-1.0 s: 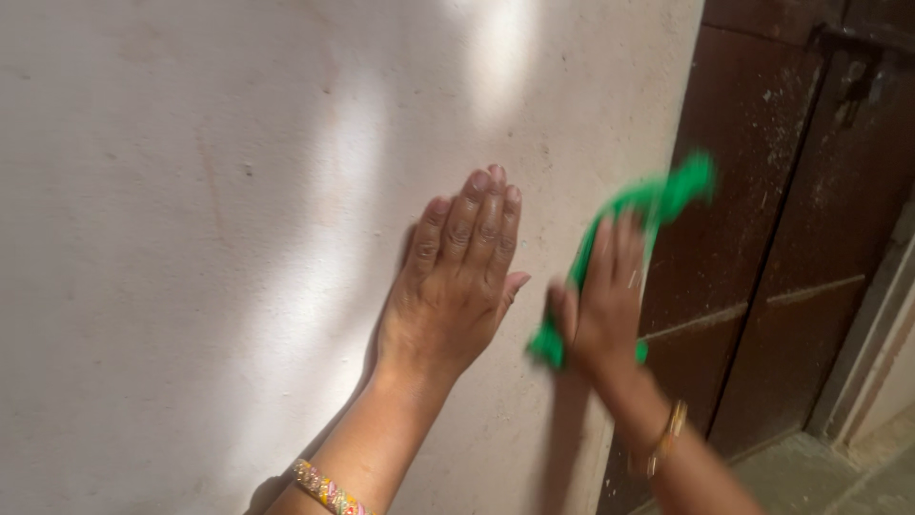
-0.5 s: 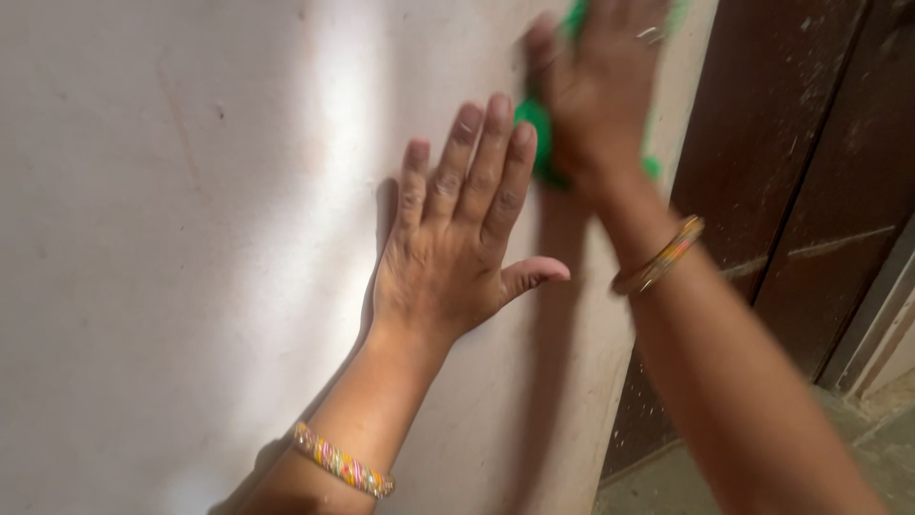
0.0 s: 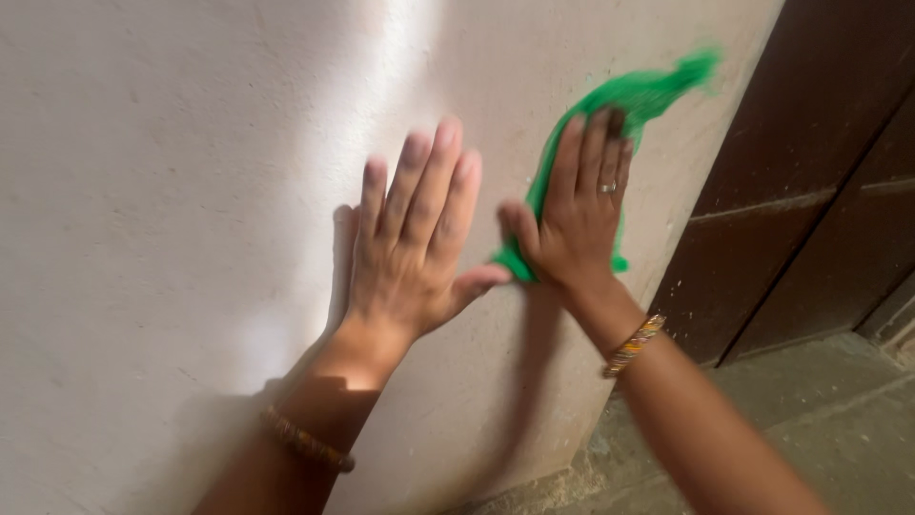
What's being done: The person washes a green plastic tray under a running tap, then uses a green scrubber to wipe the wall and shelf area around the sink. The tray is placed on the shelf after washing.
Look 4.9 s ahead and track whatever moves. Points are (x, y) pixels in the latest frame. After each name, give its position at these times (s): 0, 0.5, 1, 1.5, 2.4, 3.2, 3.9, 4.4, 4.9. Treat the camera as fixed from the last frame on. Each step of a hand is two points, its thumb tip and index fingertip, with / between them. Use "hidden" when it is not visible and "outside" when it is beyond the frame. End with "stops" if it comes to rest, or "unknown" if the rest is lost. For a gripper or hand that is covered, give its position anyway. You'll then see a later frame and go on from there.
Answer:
green scrubbing cloth: (589, 143) (548, 282) (586, 307) (573, 303) (612, 305) (618, 346) (555, 348) (549, 341) (595, 313)
left hand: (507, 277)/(460, 156) (490, 294)/(450, 216) (494, 293)/(456, 212) (502, 296)/(468, 215) (499, 305)/(464, 227) (510, 306)/(461, 225) (499, 295)/(460, 224) (485, 297)/(454, 228) (481, 307)/(453, 240)
right hand: (501, 204)/(576, 124) (500, 307)/(557, 262) (551, 318)/(606, 290) (532, 327)/(590, 292) (640, 291)/(678, 280) (657, 328)/(686, 324) (506, 361)/(559, 341) (480, 363)/(542, 329) (528, 338)/(589, 296)

